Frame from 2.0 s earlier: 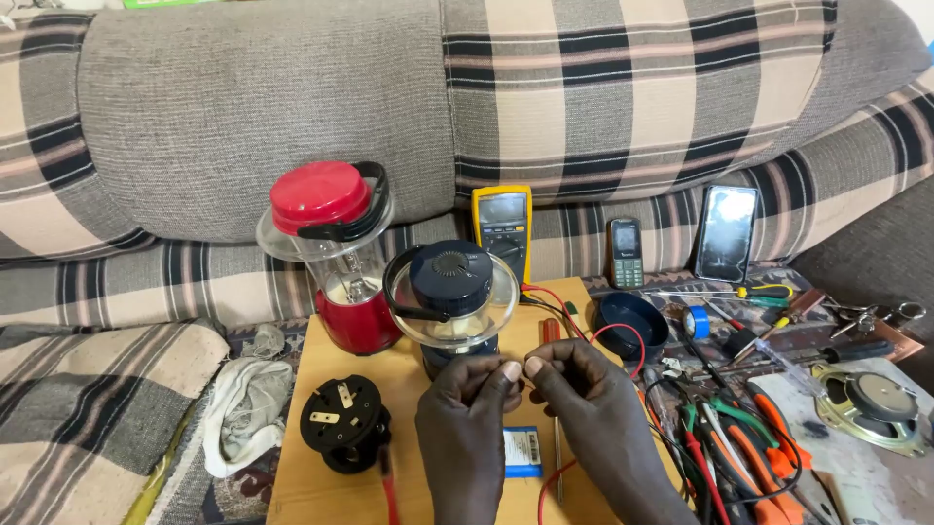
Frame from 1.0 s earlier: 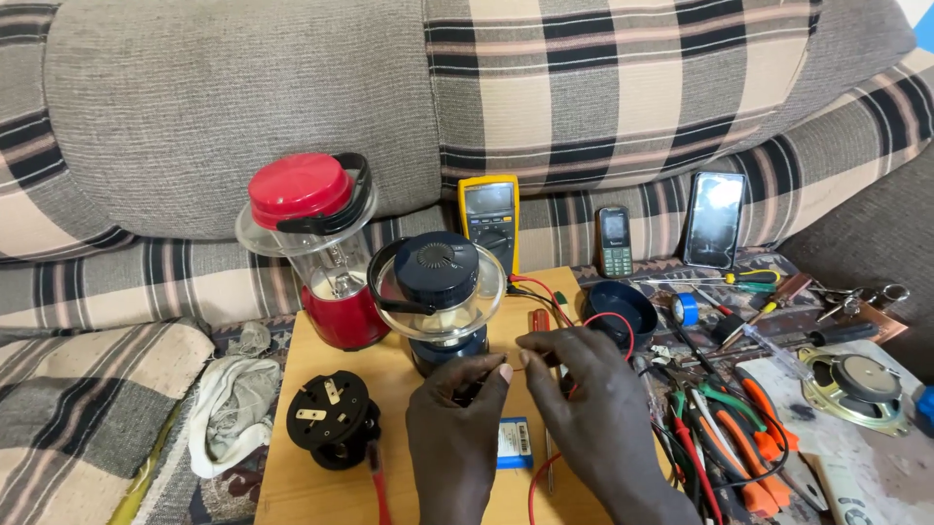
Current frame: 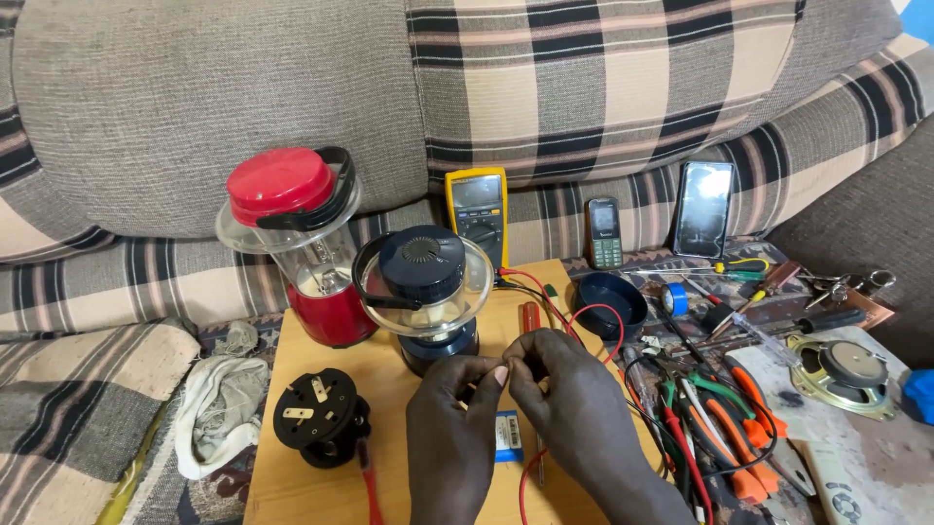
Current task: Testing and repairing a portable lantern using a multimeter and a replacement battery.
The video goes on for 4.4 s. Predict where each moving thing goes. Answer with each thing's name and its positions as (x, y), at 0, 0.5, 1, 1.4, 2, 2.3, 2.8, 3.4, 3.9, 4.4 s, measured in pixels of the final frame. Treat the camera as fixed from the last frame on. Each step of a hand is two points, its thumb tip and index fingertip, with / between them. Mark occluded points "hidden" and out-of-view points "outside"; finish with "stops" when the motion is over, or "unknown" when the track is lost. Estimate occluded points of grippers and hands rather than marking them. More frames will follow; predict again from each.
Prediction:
dark blue lantern: (426, 296) (426, 296) (426, 296) (426, 296) (426, 296) (426, 296) (426, 296) (426, 296) (402, 311) (400, 309)
left hand: (499, 369)/(506, 370) (495, 370)/(504, 363) (425, 359)/(433, 346) (379, 384)/(362, 361) (407, 379)/(399, 365) (451, 398)/(442, 381) (488, 423)/(461, 378) (459, 398)/(419, 376) (469, 398)/(439, 382) (473, 390)/(439, 372)
right hand: (513, 366)/(515, 366) (510, 362)/(513, 374) (548, 334)/(538, 342) (542, 339)/(532, 348) (541, 344)/(531, 354) (558, 347)/(549, 362) (571, 339)/(564, 354) (490, 336)/(463, 298) (468, 308)/(455, 311) (506, 283)/(494, 241)

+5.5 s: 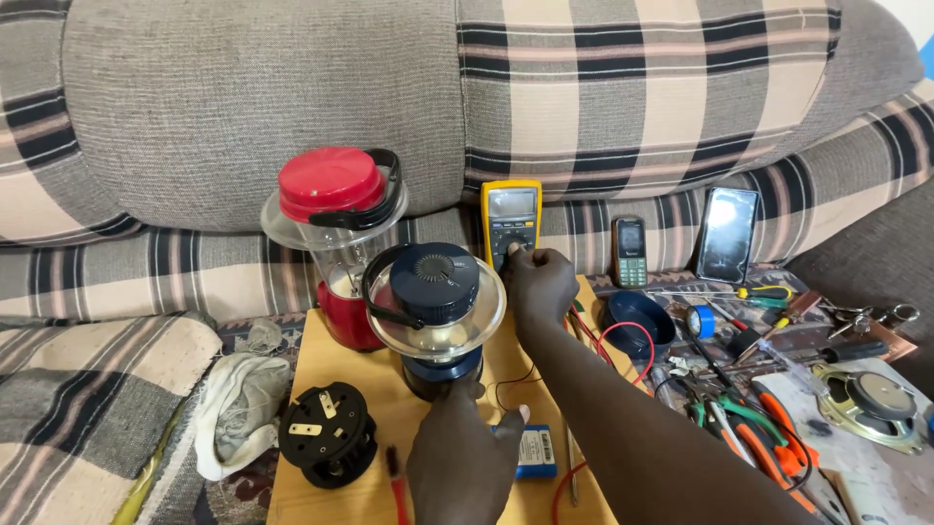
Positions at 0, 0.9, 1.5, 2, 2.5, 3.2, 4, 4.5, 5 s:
red and black multimeter probes: hidden hidden hidden hidden hidden (721, 460) (700, 407) (678, 344) (605, 405)
left hand: (521, 405)/(479, 389) (528, 408)/(484, 390) (525, 409)/(485, 392) (526, 409)/(484, 393) (496, 411)/(475, 390) (545, 457)/(535, 467) (587, 432)/(569, 451) (613, 446)/(610, 436) (568, 437)/(530, 389)
right hand: (517, 245)/(513, 270) (512, 247)/(515, 245) (516, 262)/(550, 223) (506, 269)/(545, 239) (588, 286)/(589, 280) (727, 433)/(739, 463) (695, 437)/(711, 442) (659, 365)/(675, 368) (613, 422)/(596, 424)

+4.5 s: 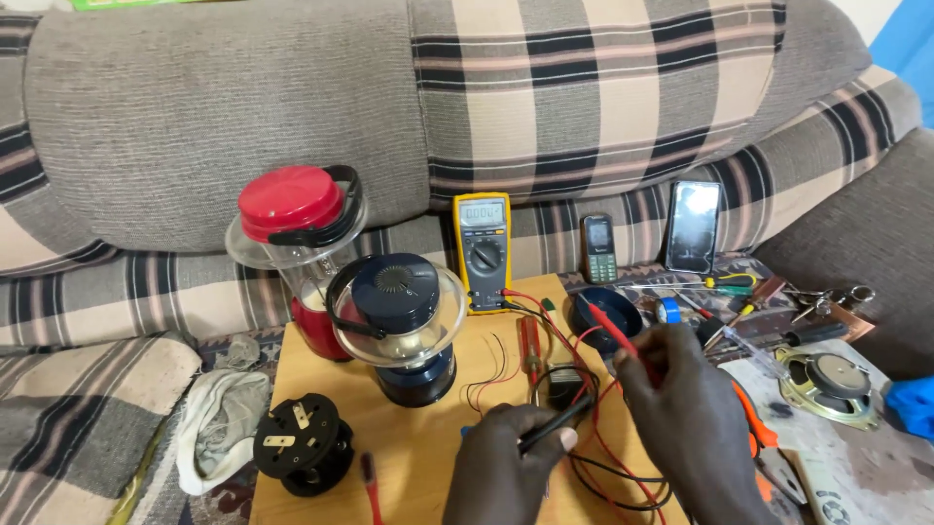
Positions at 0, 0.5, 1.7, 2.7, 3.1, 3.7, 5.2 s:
blue battery pack with wires: (467, 432) (467, 432) (505, 473) (495, 434) (508, 441) (512, 464) (516, 442)
red and black multimeter probes: (616, 335) (549, 395) (566, 405) (533, 403) (538, 398) (533, 412) (540, 385)
left hand: (568, 437)/(568, 427) (532, 430)/(494, 386) (489, 421)/(490, 428) (465, 396)/(462, 386) (460, 378)/(470, 359) (486, 426)/(499, 364) (497, 403)/(500, 390)
right hand: (609, 356)/(626, 358) (567, 414)/(554, 416) (555, 414)/(561, 433) (522, 412)/(521, 434) (519, 405)/(516, 422) (495, 427)/(492, 412) (535, 385)/(536, 434)

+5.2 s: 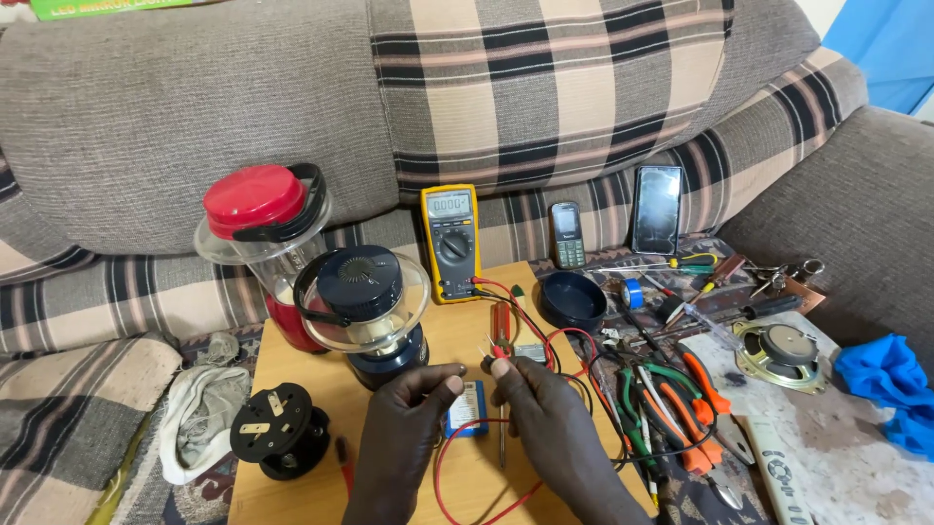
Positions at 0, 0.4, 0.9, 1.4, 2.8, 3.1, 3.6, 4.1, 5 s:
red and black multimeter probes: (498, 360) (493, 379) (471, 385) (469, 413) (490, 392) (509, 398) (613, 384) (641, 394) (641, 394)
left hand: (460, 380)/(466, 368) (458, 379)/(466, 375) (442, 379)/(451, 387) (446, 400)/(452, 393) (450, 376)/(459, 391) (442, 382)/(447, 368) (433, 384)/(444, 367) (442, 394)/(468, 378) (456, 390)/(455, 395)
right hand: (492, 361)/(495, 406) (479, 381)/(494, 413) (472, 389)/(459, 357) (466, 428)/(443, 396) (479, 404)/(472, 382) (504, 412)/(492, 385) (598, 354)/(642, 308) (432, 399)/(424, 372) (473, 368)/(469, 362)

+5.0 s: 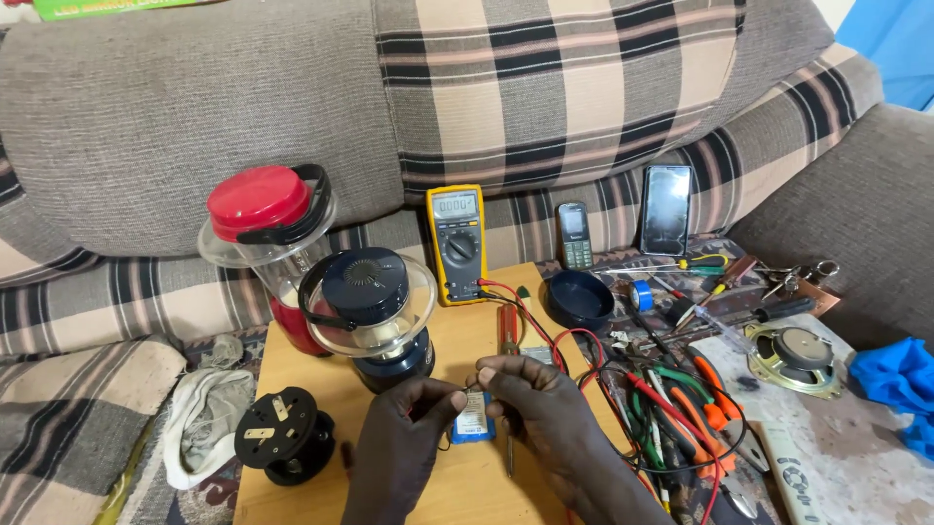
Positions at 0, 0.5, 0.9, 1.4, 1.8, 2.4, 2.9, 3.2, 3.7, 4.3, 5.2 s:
dark blue lantern: (374, 319) (374, 319) (374, 319) (374, 319) (374, 319) (374, 319) (374, 319) (374, 319) (374, 319) (372, 322) (416, 352)
blue battery pack with wires: (471, 416) (471, 417) (471, 412) (470, 411) (471, 411) (468, 412) (468, 403) (462, 399) (458, 409) (461, 418) (517, 426)
left hand: (467, 393)/(466, 398) (460, 388)/(460, 404) (450, 378)/(455, 391) (458, 376)/(459, 397) (460, 379)/(460, 395) (439, 372)/(446, 388) (434, 371)/(440, 376) (425, 365)/(424, 365) (364, 365)/(351, 364) (426, 348)/(394, 342) (424, 345)/(440, 357)
right hand: (484, 371)/(479, 364) (476, 380)/(480, 373) (487, 363)/(486, 372) (466, 256)/(464, 243) (468, 257)/(449, 239) (453, 286)/(445, 271) (453, 473)/(450, 406) (448, 422)/(452, 418) (440, 441)/(465, 424) (449, 441)/(468, 388) (491, 414)/(501, 413)

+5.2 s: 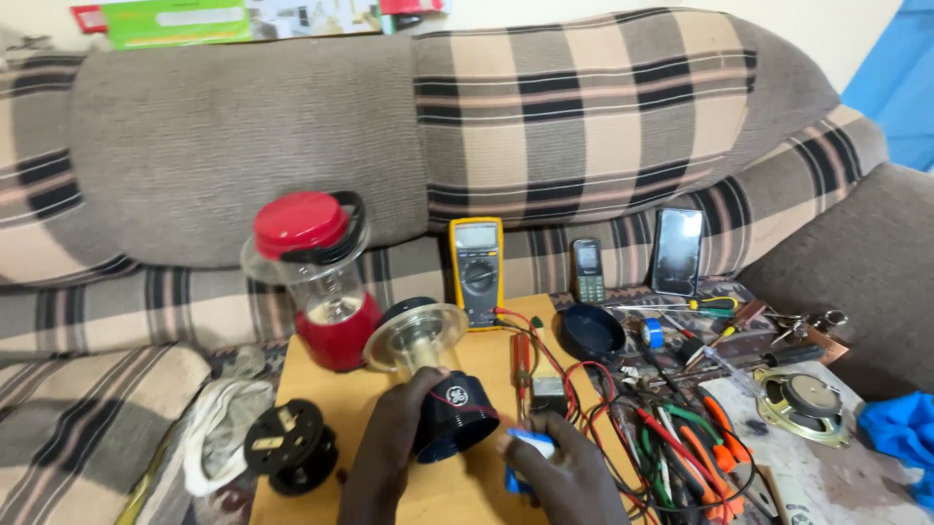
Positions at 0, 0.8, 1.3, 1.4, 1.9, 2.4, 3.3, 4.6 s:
dark blue lantern: (433, 376) (422, 392) stops
blue battery pack with wires: (528, 456) (498, 491) outside outside outside outside outside outside
left hand: (441, 370)/(455, 383) (405, 431)/(399, 434) (460, 493)/(446, 471) (450, 496)/(440, 478) (447, 500)/(451, 498) (452, 488)/(449, 477) (408, 487)/(415, 490) (410, 478)/(422, 478)
right hand: (503, 442)/(513, 442) (475, 505)/(473, 502) (452, 513)/outside (443, 522)/outside (460, 515)/(458, 503) (448, 501)/(454, 510) (442, 467)/(448, 490) (446, 491)/(423, 472)

